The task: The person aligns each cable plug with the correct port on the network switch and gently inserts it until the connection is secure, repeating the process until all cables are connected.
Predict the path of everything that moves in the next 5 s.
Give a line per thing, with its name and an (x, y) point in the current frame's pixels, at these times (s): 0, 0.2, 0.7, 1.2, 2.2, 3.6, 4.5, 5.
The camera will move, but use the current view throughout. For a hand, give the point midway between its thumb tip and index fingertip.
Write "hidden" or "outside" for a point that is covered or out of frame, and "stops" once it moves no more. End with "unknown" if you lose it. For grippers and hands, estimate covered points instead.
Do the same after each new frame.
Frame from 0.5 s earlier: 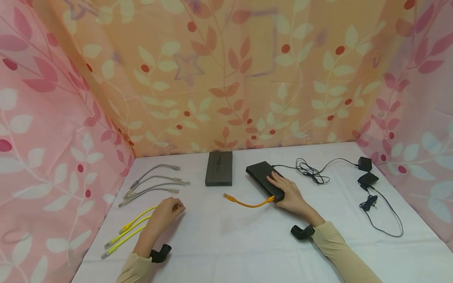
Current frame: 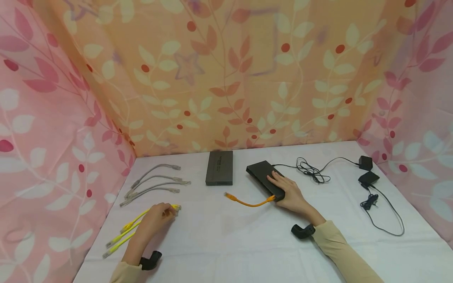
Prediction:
lemon-yellow network cable: (130, 235) (130, 235) (126, 243) (128, 246) (151, 230) (184, 209) (196, 209) (198, 208)
left hand: (171, 217) (169, 218) (166, 220) (170, 213) (194, 202) (220, 197) (228, 198) (231, 197)

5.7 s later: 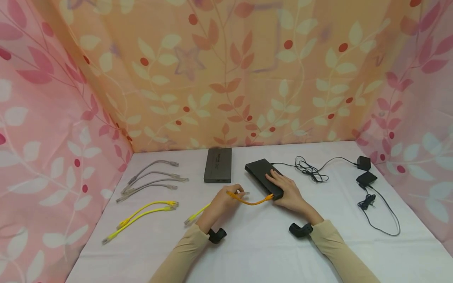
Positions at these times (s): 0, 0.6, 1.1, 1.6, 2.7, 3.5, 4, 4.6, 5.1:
lemon-yellow network cable: (207, 207) (212, 212) (216, 214) hidden (238, 205) (239, 206) stops
left hand: (244, 196) (253, 195) (260, 192) (262, 192) stops

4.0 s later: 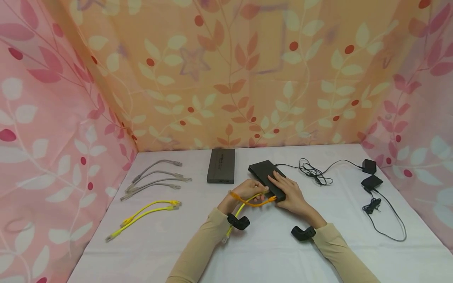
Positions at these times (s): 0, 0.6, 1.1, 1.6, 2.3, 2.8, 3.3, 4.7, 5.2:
short golden-yellow network cable: (148, 206) (148, 206) (148, 206) (148, 206) (148, 206) (148, 206) (148, 206) (139, 213) (136, 217)
left hand: (267, 193) (267, 194) (267, 194) (258, 193) (237, 190) (223, 193) (208, 196) (175, 204) (174, 206)

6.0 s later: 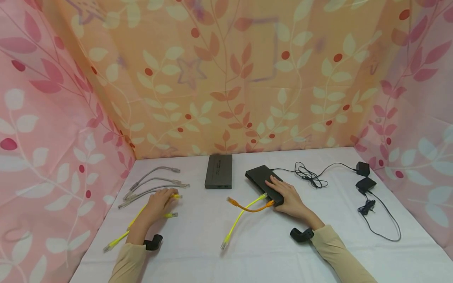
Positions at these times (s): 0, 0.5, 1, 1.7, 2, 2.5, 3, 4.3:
short golden-yellow network cable: (139, 214) (150, 201) (190, 188) (210, 191) (217, 192) (224, 194) (231, 196) (209, 215)
left hand: (175, 198) (181, 192) (192, 190) (210, 193) (219, 194) (225, 197) (232, 198) (250, 196)

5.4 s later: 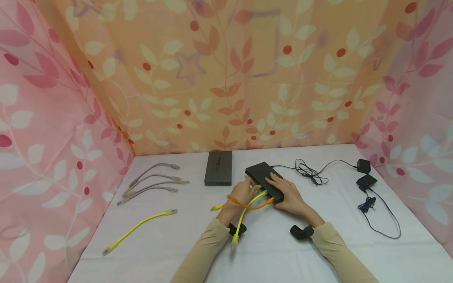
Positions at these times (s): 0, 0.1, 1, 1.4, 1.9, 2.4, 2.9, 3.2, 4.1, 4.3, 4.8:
short golden-yellow network cable: (222, 207) (222, 207) (222, 204) (222, 206) (222, 206) (223, 205) (224, 203) (224, 202) (245, 197) stops
left hand: (256, 189) (257, 189) (258, 187) (258, 186) (258, 186) (259, 186) (259, 188) (258, 189) (246, 186) (241, 184) (225, 184)

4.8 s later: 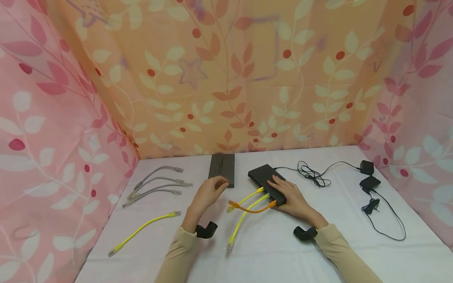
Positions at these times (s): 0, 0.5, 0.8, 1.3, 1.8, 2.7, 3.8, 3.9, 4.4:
lemon-yellow network cable: (142, 227) (142, 227) (142, 227) (142, 227) (136, 232) (136, 237) (200, 200) (203, 200) (209, 198)
left hand: (227, 185) (209, 193) (201, 198) (183, 206) (173, 217) (174, 212) (200, 201) (202, 202) (211, 200)

